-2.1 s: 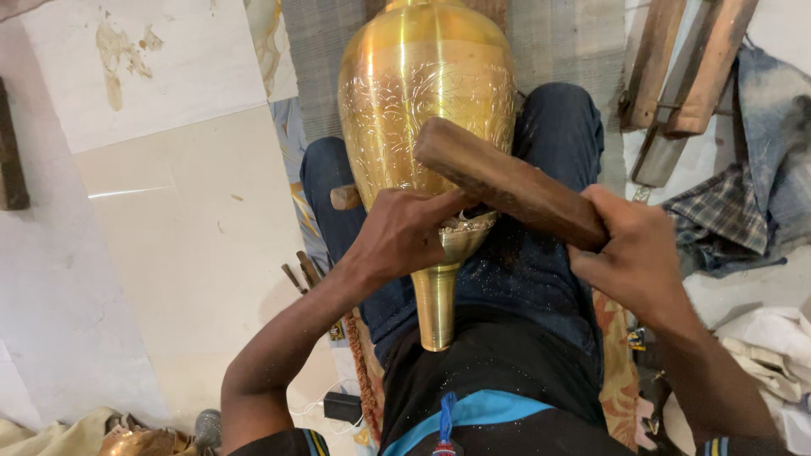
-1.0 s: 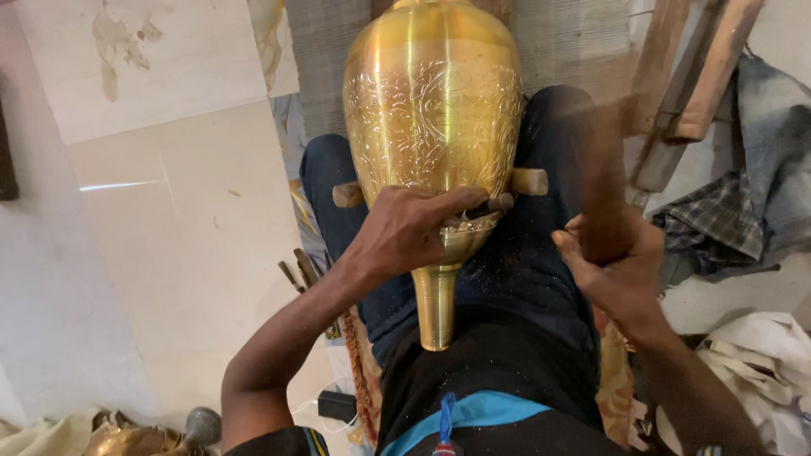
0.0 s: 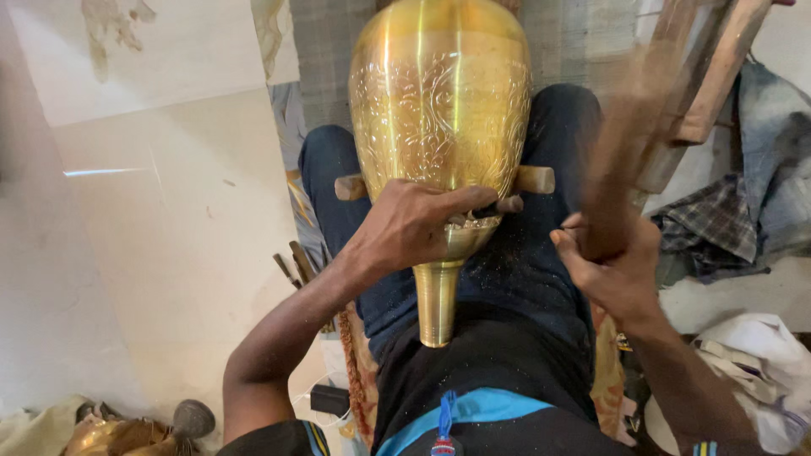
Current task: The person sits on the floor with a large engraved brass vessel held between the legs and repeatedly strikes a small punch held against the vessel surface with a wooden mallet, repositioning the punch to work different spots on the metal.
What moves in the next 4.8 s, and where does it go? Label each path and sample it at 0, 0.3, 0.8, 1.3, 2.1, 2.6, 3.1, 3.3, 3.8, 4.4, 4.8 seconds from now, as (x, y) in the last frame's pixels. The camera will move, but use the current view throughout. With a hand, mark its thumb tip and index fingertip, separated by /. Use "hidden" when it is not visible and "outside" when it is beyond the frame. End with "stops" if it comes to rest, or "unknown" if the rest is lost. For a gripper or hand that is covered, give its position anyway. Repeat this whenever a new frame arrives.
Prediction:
wooden mallet stick: (623, 158) (519, 180) (700, 212) (522, 179) (477, 127) (526, 132) (575, 194) (599, 202) (549, 175) (541, 188) (530, 186)
small metal punch: (497, 208) (481, 210) (418, 185) (453, 198) (464, 191) (476, 186) (491, 202) (494, 206) (489, 205) (481, 199) (478, 205)
left hand: (465, 235)/(492, 188) (453, 233)/(490, 190) (433, 216)/(428, 179) (430, 207)/(449, 180) (442, 195)/(459, 169) (443, 204)/(467, 167) (452, 217)/(488, 182) (439, 213)/(490, 188) (442, 222)/(487, 185) (452, 222)/(477, 185) (441, 213)/(487, 188)
right hand: (563, 239)/(579, 224) (562, 230)/(577, 212) (540, 297)/(570, 241) (560, 262)/(585, 215) (576, 243)/(583, 186) (543, 244)/(559, 209) (556, 289)/(581, 258) (580, 286)/(598, 255) (577, 259)/(600, 225) (580, 255)/(600, 222) (578, 257)/(591, 228)

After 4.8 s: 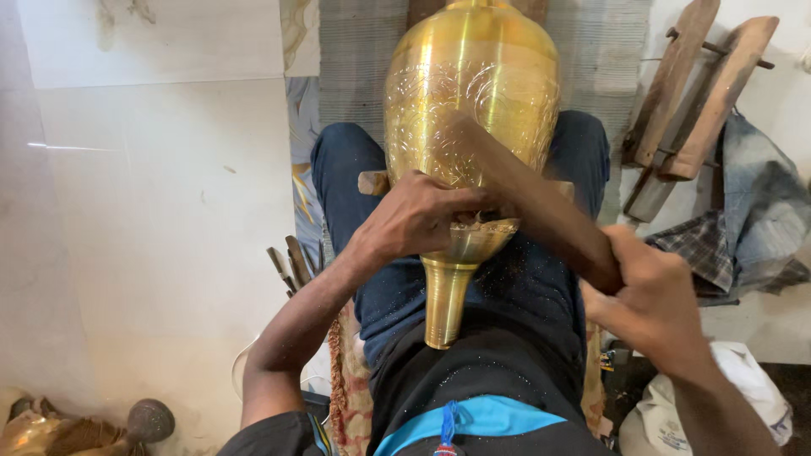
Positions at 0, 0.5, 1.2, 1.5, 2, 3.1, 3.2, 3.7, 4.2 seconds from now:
wooden mallet stick: (536, 203) (552, 179) (564, 170) (535, 190) (569, 153) (599, 128) (573, 151) (565, 102) (462, 163)
small metal punch: (487, 215) (499, 207) (495, 201) (490, 211) (493, 202) (440, 173) (444, 177) (461, 192) (464, 197)
left hand: (448, 220)/(498, 199) (452, 216)/(499, 190) (450, 211)/(498, 187) (450, 210)/(501, 189) (450, 216)/(488, 185) (442, 195)/(450, 166) (438, 202)/(448, 170) (448, 199)/(454, 171) (443, 192)/(457, 171)
right hand: (576, 273)/(591, 246) (576, 259)/(600, 231) (583, 262)/(602, 243) (585, 259)/(601, 236) (579, 242)/(596, 214) (550, 254)/(568, 221) (541, 261)/(559, 228) (562, 232)/(584, 187) (567, 238)/(575, 185)

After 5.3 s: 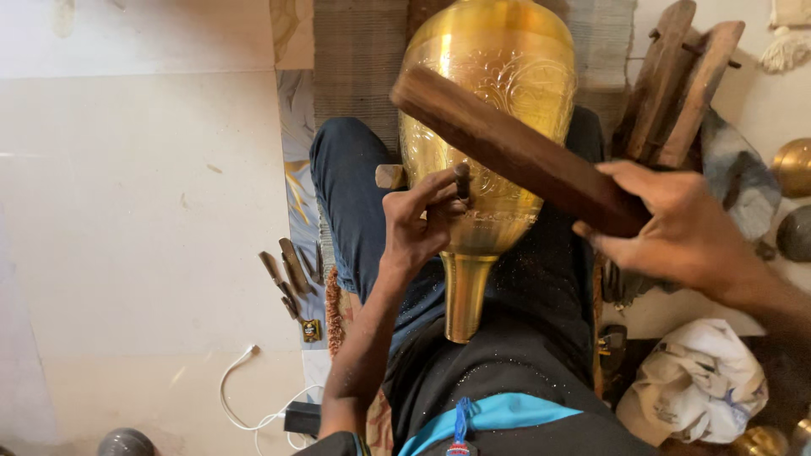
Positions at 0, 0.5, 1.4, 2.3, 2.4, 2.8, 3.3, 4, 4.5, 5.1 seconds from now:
wooden mallet stick: (520, 152) (476, 170) (503, 135) (552, 97) (505, 155) (537, 124) (606, 97) (512, 149) (514, 178) (549, 129)
small metal punch: (463, 185) (464, 183) (468, 181) (491, 192) (487, 195) (484, 192) (488, 192) (486, 194) (479, 202) (484, 196)
left hand: (449, 198)/(461, 162) (446, 194)/(458, 170) (454, 195)/(472, 167) (455, 206)/(489, 172) (456, 213)/(486, 170) (456, 215)/(480, 175) (453, 213)/(488, 172) (462, 226)/(484, 178) (462, 222)/(488, 182) (460, 231)/(483, 180)
right hand: (587, 242)/(580, 185) (580, 230)/(578, 171) (588, 232)/(580, 181) (599, 230)/(610, 186) (601, 233)/(610, 187) (603, 235)/(618, 187) (594, 218)/(619, 187) (587, 229)/(603, 185) (608, 243)/(605, 188) (601, 237)/(614, 190)

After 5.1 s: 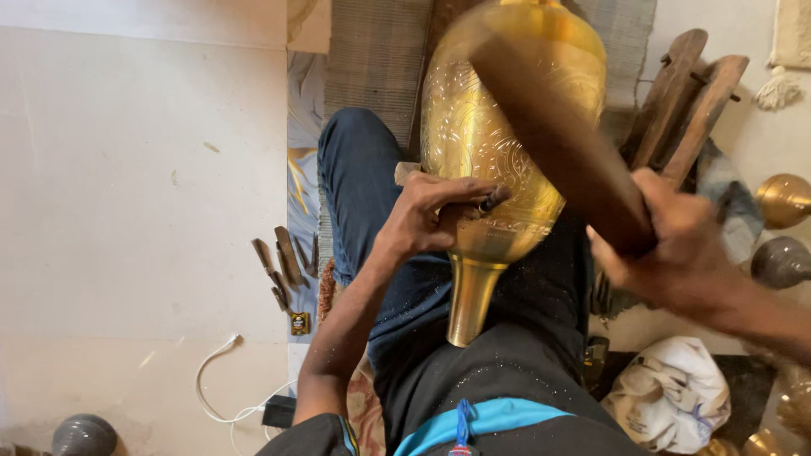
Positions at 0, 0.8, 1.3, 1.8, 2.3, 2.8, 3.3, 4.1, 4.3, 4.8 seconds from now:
wooden mallet stick: (564, 142) (532, 135) (504, 146) (449, 94) (466, 156) (504, 116) (516, 138) (489, 142) (502, 118) (492, 159)
small metal punch: (492, 201) (489, 195) (456, 186) (457, 181) (460, 189) (461, 174) (475, 182) (477, 182) (479, 180) (481, 187)
left hand: (462, 235)/(493, 186) (466, 213)/(493, 181) (449, 201)/(462, 174) (451, 200)/(465, 172) (455, 201)/(461, 174) (452, 200)/(469, 169) (461, 203)/(476, 170) (457, 207)/(473, 166) (457, 207)/(478, 169) (461, 196)/(479, 168)
right hand: (605, 253)/(622, 208) (614, 258)/(617, 205) (590, 229)/(580, 180) (577, 193)/(573, 150) (592, 199)/(586, 152) (594, 219)/(589, 172) (625, 207)/(632, 176) (604, 214)/(612, 159) (613, 212)/(616, 168) (608, 212)/(614, 172)

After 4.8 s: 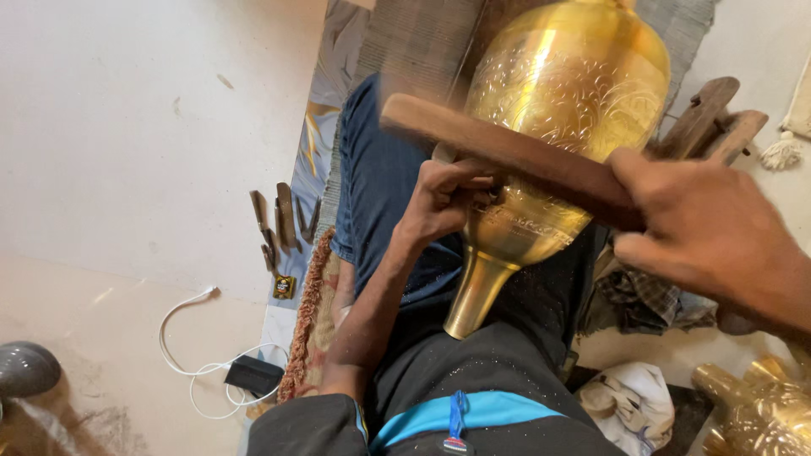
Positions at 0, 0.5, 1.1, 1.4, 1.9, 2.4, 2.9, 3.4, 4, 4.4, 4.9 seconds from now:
large engraved brass vase: (555, 136) (555, 136) (555, 136) (555, 136) (555, 136) (539, 135) (523, 130) (526, 132) (534, 131) (538, 135) (551, 137)
wooden mallet stick: (517, 160) (532, 116) (546, 103) (570, 99) (630, 129) (558, 307) (500, 267) (511, 275) (512, 271) (520, 282) (521, 289)
small metal punch: (495, 185) (498, 177) (497, 178) (498, 179) (382, 138) (441, 44) (441, 36) (442, 27) (455, 34) (453, 28) (378, 50)
left hand: (473, 190)/(500, 166) (471, 200)/(499, 168) (466, 203)/(493, 167) (467, 204)/(498, 171) (410, 148)/(400, 136) (453, 30)/(474, 52) (469, 25)/(502, 43) (436, 15)/(471, 32) (465, 26)/(502, 45) (456, 24)/(491, 39) (407, 69)/(385, 31)
right hand: (619, 234)/(634, 197) (618, 219)/(626, 184) (611, 226)/(619, 173) (604, 220)/(621, 176) (598, 216)/(626, 178) (557, 299)/(538, 288) (482, 284)/(450, 255) (485, 303)/(454, 252) (484, 298)/(447, 257) (492, 317)/(455, 288) (490, 317)/(466, 294)

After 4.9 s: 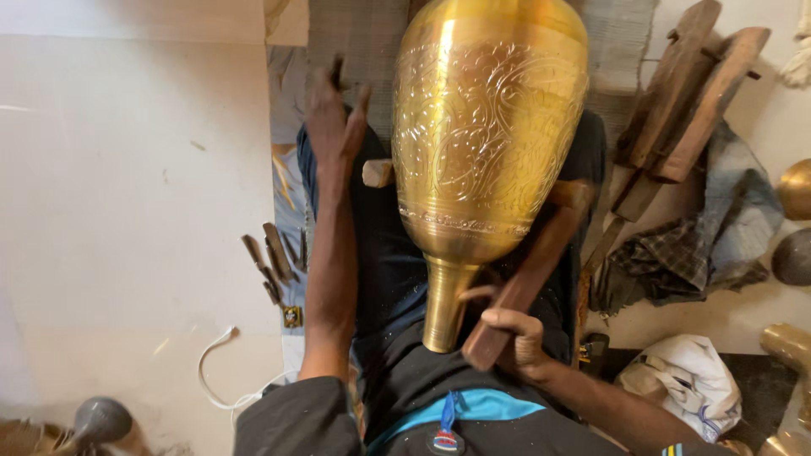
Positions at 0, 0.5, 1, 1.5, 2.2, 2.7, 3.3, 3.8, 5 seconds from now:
wooden mallet stick: (526, 279) (566, 227) (545, 232) (533, 206) (531, 182) (577, 181) (546, 206) (537, 240) (620, 214)
small metal punch: (336, 76) (312, 183) (510, 185) (515, 214) (498, 212) (502, 210) (511, 218) (514, 229) (509, 222)
left hand: (367, 86)/(338, 56) (334, 202)/(324, 185) (477, 209)/(514, 167) (454, 232)/(506, 199) (445, 235)/(493, 197) (445, 242)/(495, 196) (460, 225)/(505, 201) (473, 241)/(516, 210) (462, 237)/(513, 204)
right hand: (497, 313)/(472, 292) (517, 285)/(531, 273) (510, 279)/(528, 270) (538, 266)/(554, 247) (585, 241)/(593, 217) (584, 246)/(594, 227) (514, 282)/(528, 268) (531, 289)/(542, 284) (552, 276)/(566, 277)

